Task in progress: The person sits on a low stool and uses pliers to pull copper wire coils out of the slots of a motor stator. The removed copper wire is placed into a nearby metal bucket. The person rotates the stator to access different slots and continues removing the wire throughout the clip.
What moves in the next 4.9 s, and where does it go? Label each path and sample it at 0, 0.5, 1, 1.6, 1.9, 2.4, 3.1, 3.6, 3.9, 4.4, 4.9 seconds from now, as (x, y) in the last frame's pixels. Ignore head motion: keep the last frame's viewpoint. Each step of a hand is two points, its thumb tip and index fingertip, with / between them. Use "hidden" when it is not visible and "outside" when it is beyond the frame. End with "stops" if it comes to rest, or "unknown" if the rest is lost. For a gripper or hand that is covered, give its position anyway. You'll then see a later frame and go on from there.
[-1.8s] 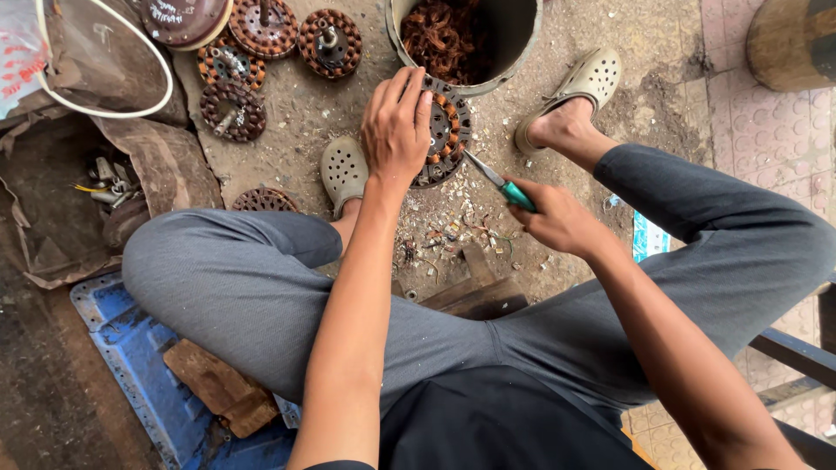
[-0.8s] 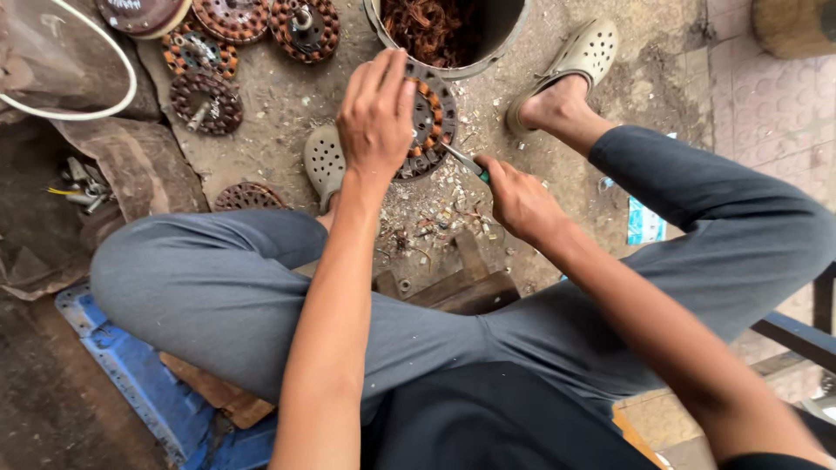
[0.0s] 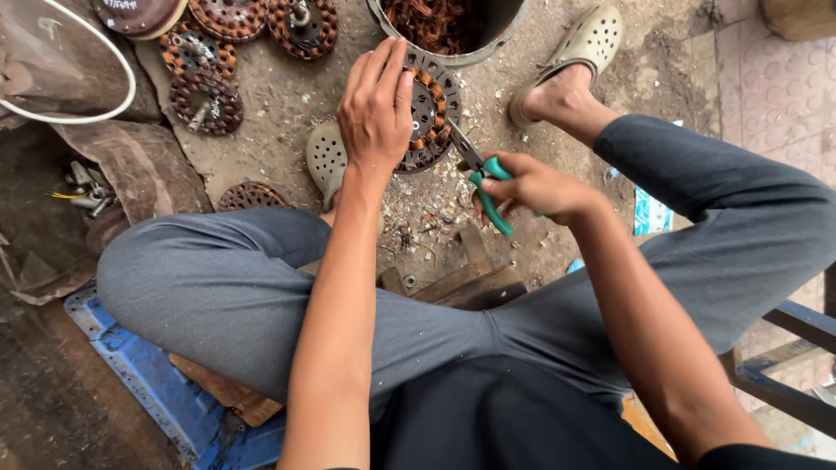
teal-handled needle-nose pliers: (479, 167) (486, 171) (491, 213) (509, 117) (463, 206) (460, 191) (443, 205) (445, 201) (450, 201) (475, 190) (506, 177)
small copper wire coil: (443, 132) (440, 136) (465, 163) hidden hidden hidden hidden hidden hidden hidden hidden
left hand: (405, 72)/(399, 41) (410, 70)/(404, 44) (407, 67)/(404, 44) (411, 69)/(406, 42) (410, 67)/(404, 43) (415, 67)/(407, 42) (415, 65)/(409, 48) (417, 64)/(411, 56) (418, 65)/(412, 65) (416, 67)/(407, 73) (416, 68)/(405, 72)
right hand: (483, 187)/(464, 164) (502, 205)/(481, 153) (505, 264)/(474, 232) (511, 151)/(501, 134) (470, 235)/(456, 179) (456, 226)/(437, 176) (449, 241)/(446, 173) (459, 227)/(439, 211) (450, 224)/(447, 184) (441, 179)/(444, 179) (505, 203)/(495, 142)

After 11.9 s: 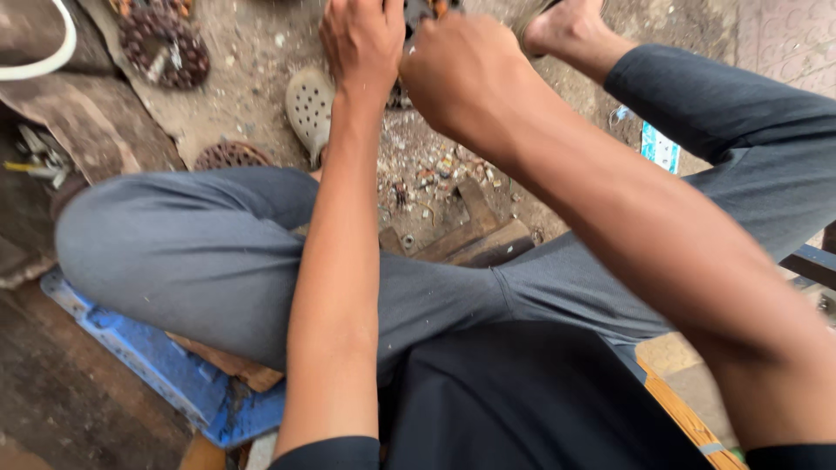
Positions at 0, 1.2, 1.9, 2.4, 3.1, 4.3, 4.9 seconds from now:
teal-handled needle-nose pliers: hidden (529, 116) (475, 212) (468, 213) (460, 196) (478, 201) (520, 166)
round motor stator with copper coils: hidden (400, 28) (396, 60) (390, 63) (376, 63) (399, 79) (376, 94)
right hand: (450, 82)/(452, 86) (534, 140)/(519, 127) (519, 238)/(455, 177) (487, 236)/(439, 207) (469, 220)/(443, 202) (491, 220)/(468, 218) (520, 194)/(520, 196)

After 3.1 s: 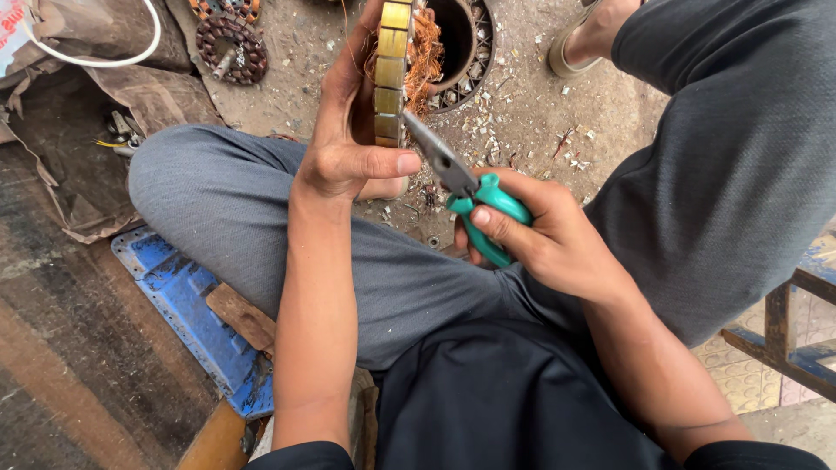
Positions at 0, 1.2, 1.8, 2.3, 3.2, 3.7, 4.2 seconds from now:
teal-handled needle-nose pliers: (468, 191) (486, 197) (530, 168) (526, 175) (501, 148) (493, 143) (497, 138)
round motor stator with copper coils: (398, 65) (419, 80) (401, 94) (396, 86) (430, 48) (442, 49) (446, 49)
left hand: (407, 166)/(385, 11) (421, 187)/(416, 25) (424, 156)/(378, 23) (402, 146)/(390, 16) (467, 36)/outside (473, 44)/outside (476, 42)/outside
right hand: (473, 213)/(452, 195) (496, 216)/(475, 213) (527, 194)/(529, 197) (539, 196)/(537, 178) (506, 164)/(509, 172) (498, 157)/(498, 173) (497, 147)/(509, 158)

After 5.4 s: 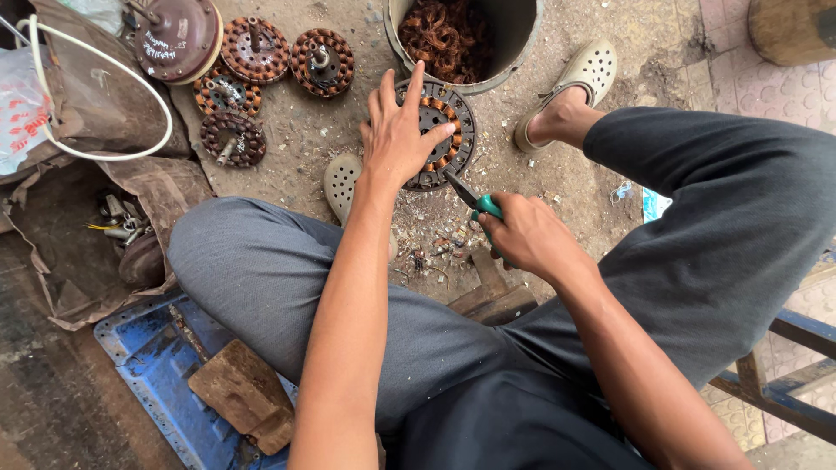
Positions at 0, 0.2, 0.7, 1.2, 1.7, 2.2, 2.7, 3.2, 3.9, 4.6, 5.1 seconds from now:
teal-handled needle-nose pliers: (477, 204) (475, 204) (516, 196) (554, 187) (504, 186) (499, 181) (487, 192) (489, 184) (481, 190) (494, 180) (482, 194)
left hand: (453, 132)/(419, 63) (453, 133)/(420, 65) (446, 132)/(419, 64) (444, 114)/(405, 62) (412, 104)/(387, 66) (423, 93)/(404, 75) (429, 93)/(406, 74) stops
right hand: (481, 212)/(490, 226) (480, 212)/(489, 224) (442, 176)/(445, 168) (555, 207)/(558, 198) (515, 203)/(514, 190) (516, 192)/(506, 172) (493, 220)/(483, 191) (487, 198)/(498, 186) (482, 233)/(507, 174) (507, 209)/(515, 175) (490, 221)/(473, 212)

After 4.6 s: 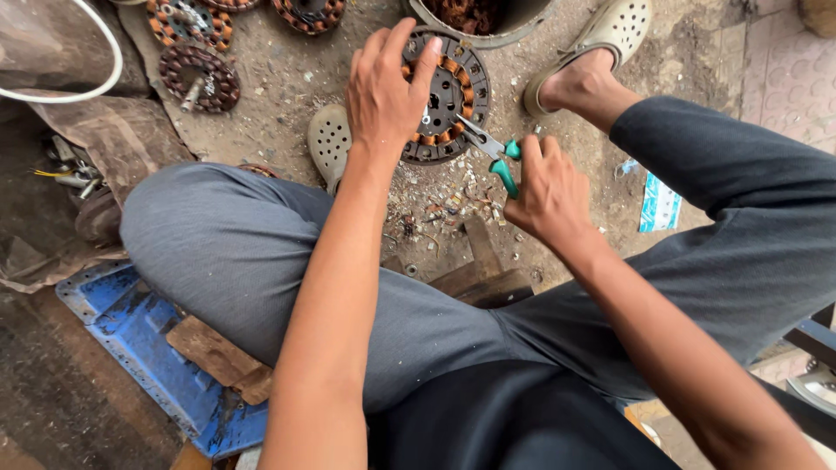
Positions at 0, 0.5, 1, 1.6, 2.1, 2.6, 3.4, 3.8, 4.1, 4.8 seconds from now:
teal-handled needle-nose pliers: (500, 155) (487, 174) (486, 170) (554, 143) (538, 72) (530, 150) (516, 126) (500, 150) (513, 142) (506, 173)
small copper wire coil: (458, 128) (466, 123) (469, 121) (478, 71) (487, 25) hidden hidden hidden hidden hidden
right hand: (512, 189)/(524, 152) (493, 208)/(475, 193) (464, 187)/(485, 192) (537, 167)/(530, 154) (545, 97)/(552, 57) (552, 182)/(529, 143) (547, 131)/(521, 115) (494, 160)/(488, 180) (524, 157)/(499, 166) (510, 208)/(487, 197)

